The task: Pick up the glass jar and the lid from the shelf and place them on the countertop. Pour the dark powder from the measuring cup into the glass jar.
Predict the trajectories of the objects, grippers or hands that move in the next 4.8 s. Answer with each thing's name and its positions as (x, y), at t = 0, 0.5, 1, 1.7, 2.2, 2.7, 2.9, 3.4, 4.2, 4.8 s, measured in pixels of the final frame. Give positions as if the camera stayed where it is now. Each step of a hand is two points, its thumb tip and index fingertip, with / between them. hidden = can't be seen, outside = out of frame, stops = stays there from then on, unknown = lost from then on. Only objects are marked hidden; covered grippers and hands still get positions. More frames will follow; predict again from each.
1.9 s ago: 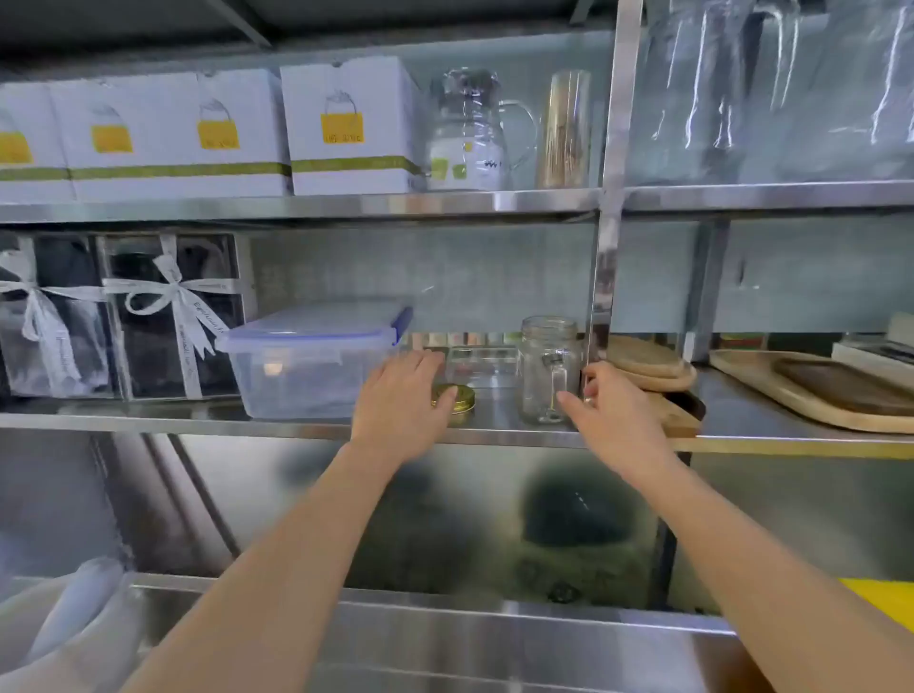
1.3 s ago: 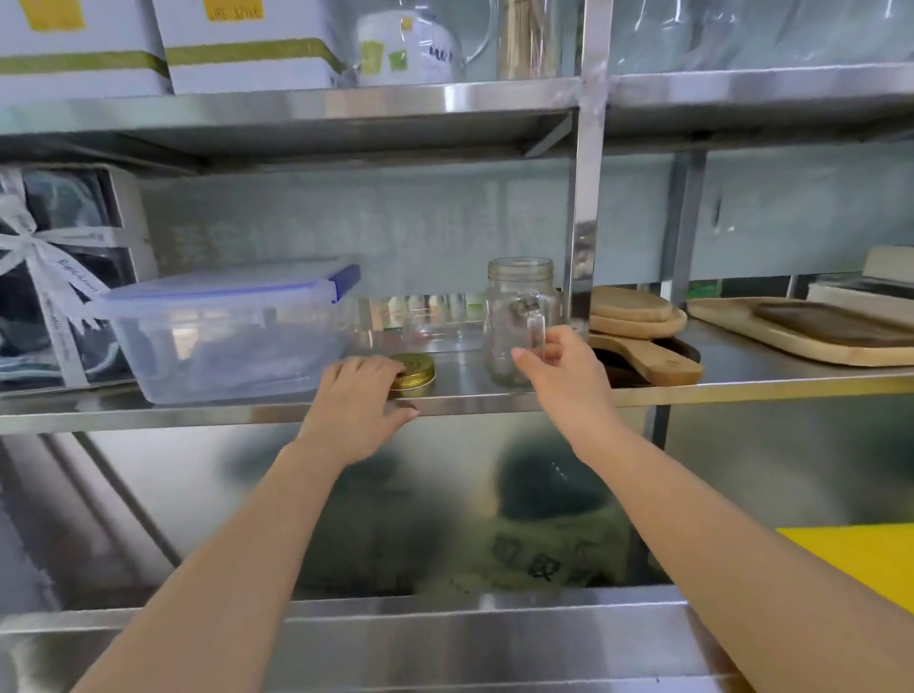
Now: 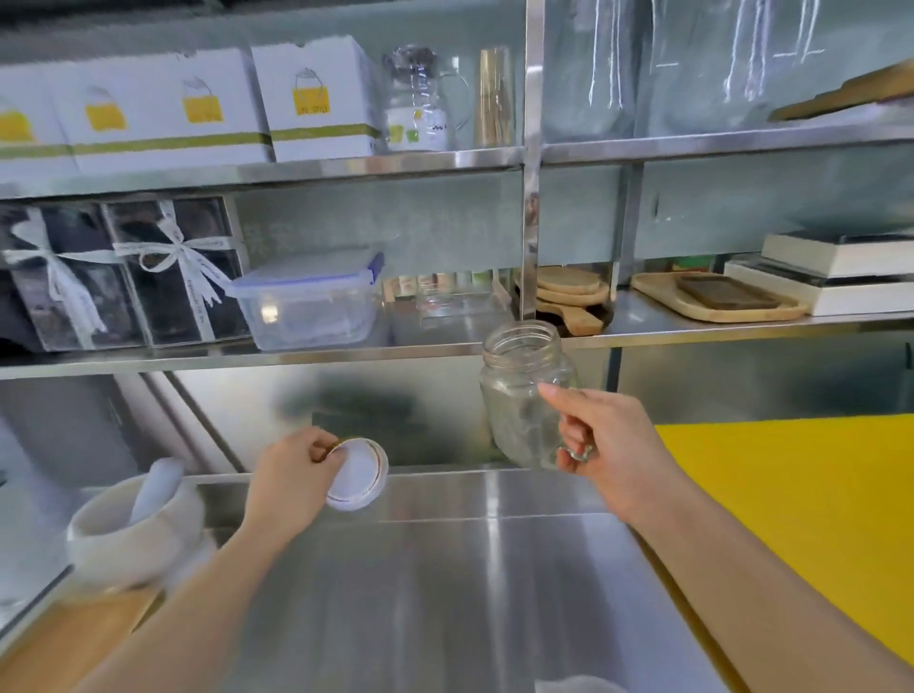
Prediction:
glass jar with handle: (528, 396) (609, 643) outside outside outside outside outside outside outside outside
gold metal jar lid: (354, 474) (378, 656) outside outside outside stops
translucent plastic measuring cup: (578, 686) (578, 686) (578, 686) (578, 686) (578, 686) (578, 686) (578, 686) (578, 686) outside outside
left hand: (338, 450)/(342, 452) (366, 607)/(363, 613) outside outside outside outside outside outside outside outside
right hand: (537, 385)/(560, 420) (626, 599)/outside outside outside outside outside outside outside outside outside

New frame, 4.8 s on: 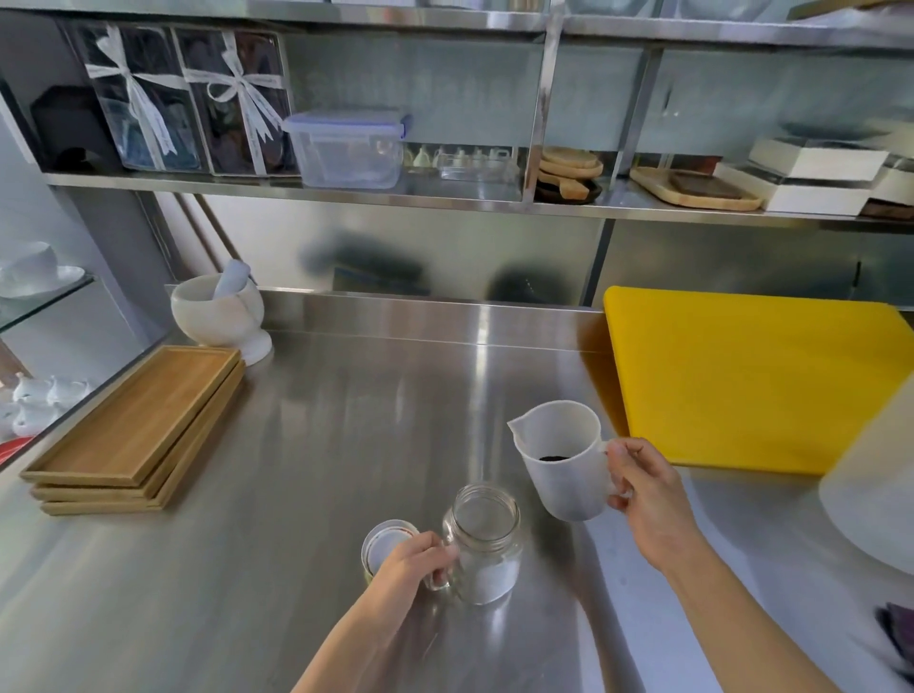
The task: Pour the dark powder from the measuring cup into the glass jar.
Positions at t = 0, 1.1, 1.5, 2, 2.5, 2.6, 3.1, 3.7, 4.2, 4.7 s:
translucent plastic measuring cup: (564, 460) (555, 464) (530, 467) (510, 471) (495, 478) (494, 479) (492, 474) (489, 466) (492, 465) (495, 461)
right hand: (609, 444)/(604, 454) (556, 429)/(562, 420) (520, 422)/(525, 413) (496, 443)/(513, 432) (482, 454)/(501, 440) (480, 458)/(499, 445) (480, 462)/(495, 441) (485, 459)/(498, 432) (484, 458)/(503, 432) (487, 464)/(502, 439)

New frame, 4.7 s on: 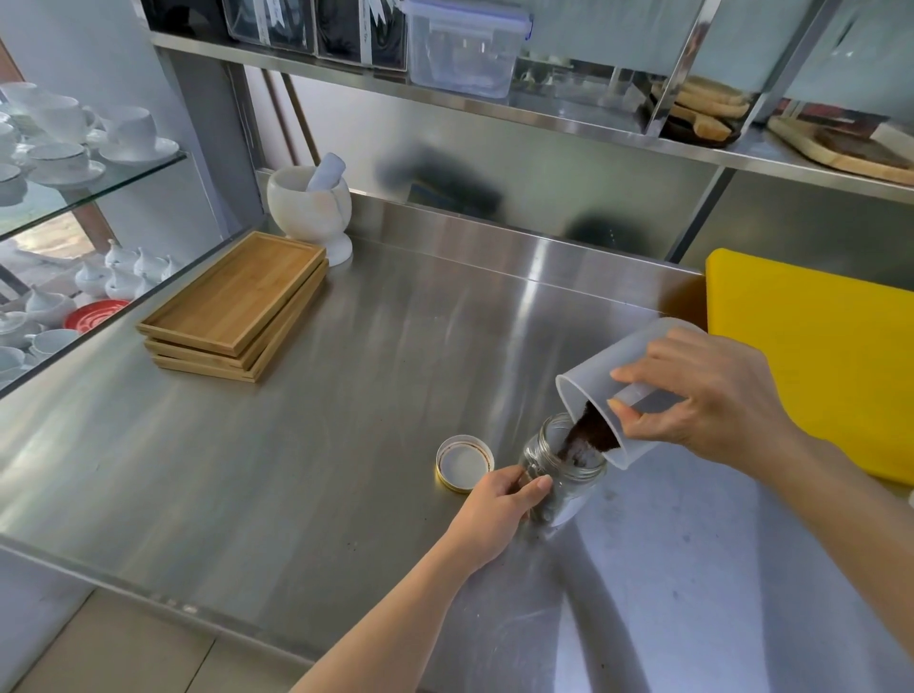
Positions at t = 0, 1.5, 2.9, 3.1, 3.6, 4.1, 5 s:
right hand: (611, 395)/(624, 375) (609, 396)/(622, 379) (610, 392)/(624, 374) (612, 389)/(627, 371) (608, 395)/(624, 382) (607, 400)/(620, 385) (610, 429)/(610, 391)

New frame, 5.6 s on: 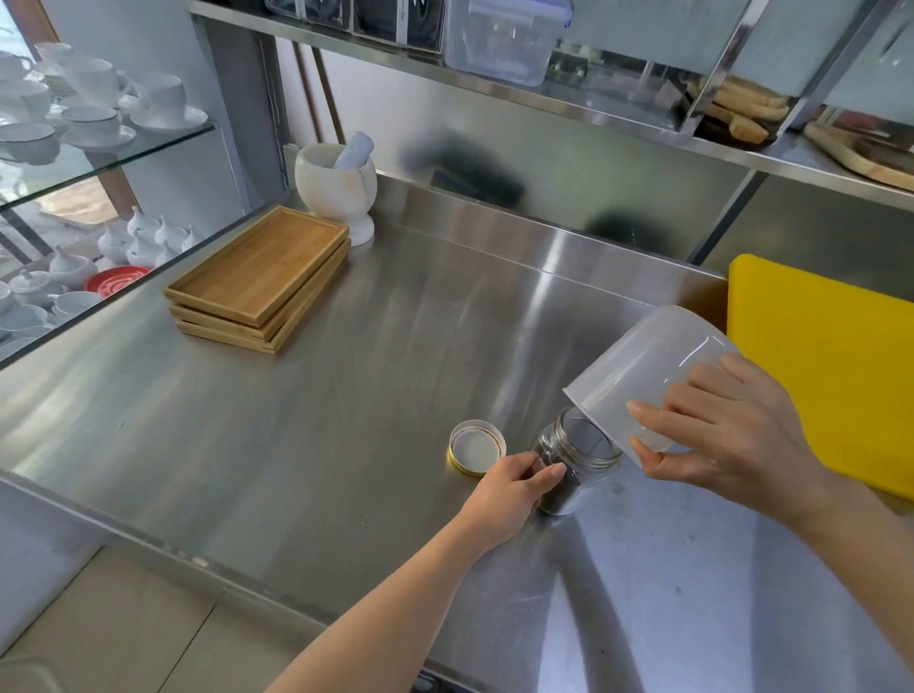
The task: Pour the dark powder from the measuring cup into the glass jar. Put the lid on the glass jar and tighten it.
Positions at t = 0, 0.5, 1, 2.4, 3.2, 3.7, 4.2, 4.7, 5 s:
glass jar with handle: (576, 463) (573, 468) (574, 467) (577, 462) (580, 460) (573, 461) (601, 408) (611, 407) (628, 401)
translucent plastic measuring cup: (647, 381) (637, 390) (642, 391) (688, 467) stops
left hand: (562, 465)/(535, 488) (565, 465)/(542, 490) (565, 465)/(545, 488) (560, 468)/(540, 493) (581, 493)/(537, 503) (557, 430)/(561, 443) (549, 327)/(574, 332) (571, 323)/(604, 331) (468, 312)/(500, 309)
right hand: (637, 434)/(639, 396) (632, 444)/(631, 409) (638, 428)/(637, 399) (749, 470)/(763, 462) (546, 487)/(607, 430) (539, 489)/(590, 433) (565, 456)/(606, 381) (573, 452)/(606, 376) (600, 453)/(628, 380)

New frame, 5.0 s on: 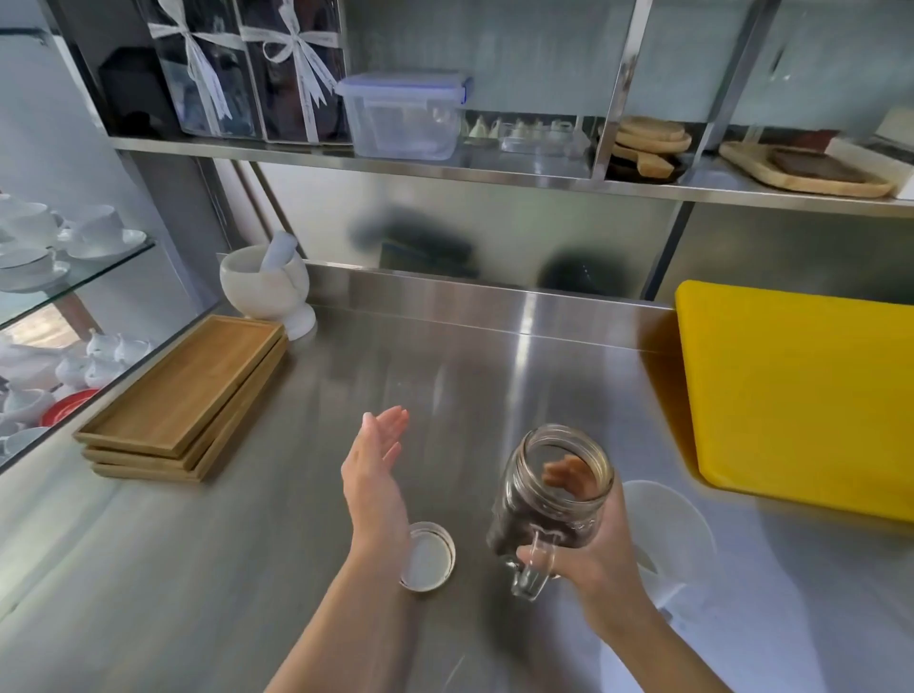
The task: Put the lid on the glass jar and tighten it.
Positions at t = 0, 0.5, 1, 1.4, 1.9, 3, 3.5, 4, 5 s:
glass jar with handle: (550, 500) (517, 531) (504, 510) (495, 514) (499, 526) (528, 585) (524, 582) (527, 586) (535, 621)
gold metal jar lid: (424, 556) (424, 556) (424, 556) (424, 556) (424, 556) (424, 556) (430, 551) (496, 482) (537, 561)
left hand: (369, 420)/(406, 409) (498, 470)/(546, 502) (467, 452)/(521, 477) (458, 462)/(503, 477) (461, 466)/(524, 486) (496, 524)/(513, 541) (457, 567)/(428, 519) (526, 475)/(509, 445) (567, 595)/(546, 538)
right hand: (521, 577)/(551, 470) (508, 593)/(514, 484) (562, 449)/(532, 434) (556, 435)/(523, 458) (530, 463)/(490, 491) (554, 529)/(524, 541) (555, 521)/(527, 538) (558, 525)/(531, 542) (514, 536)/(510, 494)

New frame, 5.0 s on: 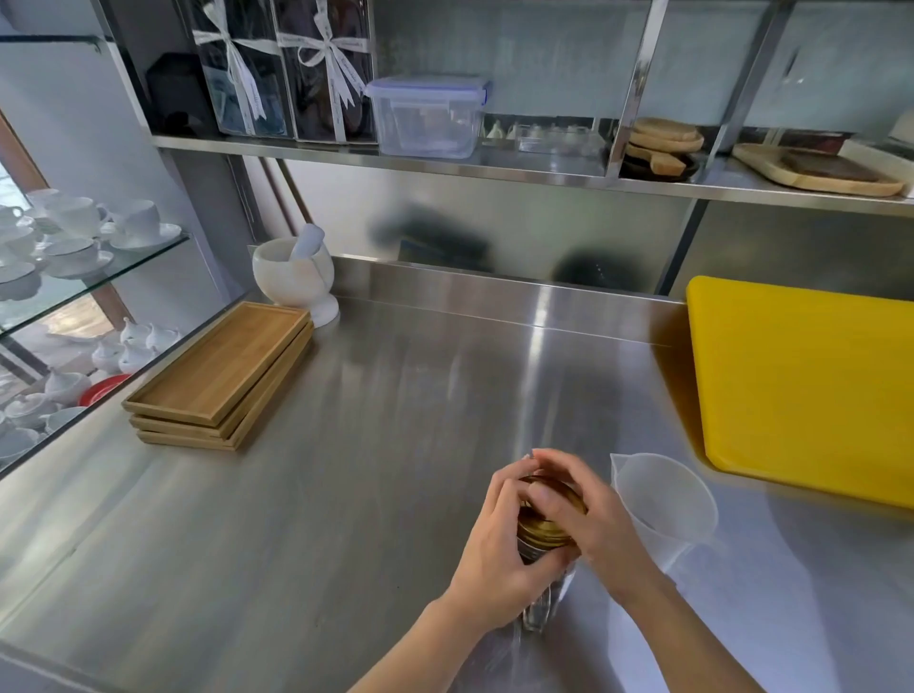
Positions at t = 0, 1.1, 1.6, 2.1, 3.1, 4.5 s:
gold metal jar lid: (548, 510) hidden (542, 522) (534, 506) (533, 505) (523, 505)
left hand: (575, 546)/(556, 495) (568, 592)/(540, 507) (571, 591)/(515, 550) (558, 581)/(516, 548) (559, 574)/(525, 553) (556, 573)/(525, 551)
right hand: (527, 490)/(524, 456) (502, 526)/(520, 493) (530, 573)/(509, 505) (510, 526)/(513, 452) (511, 522)/(526, 452) (544, 551)/(502, 485)

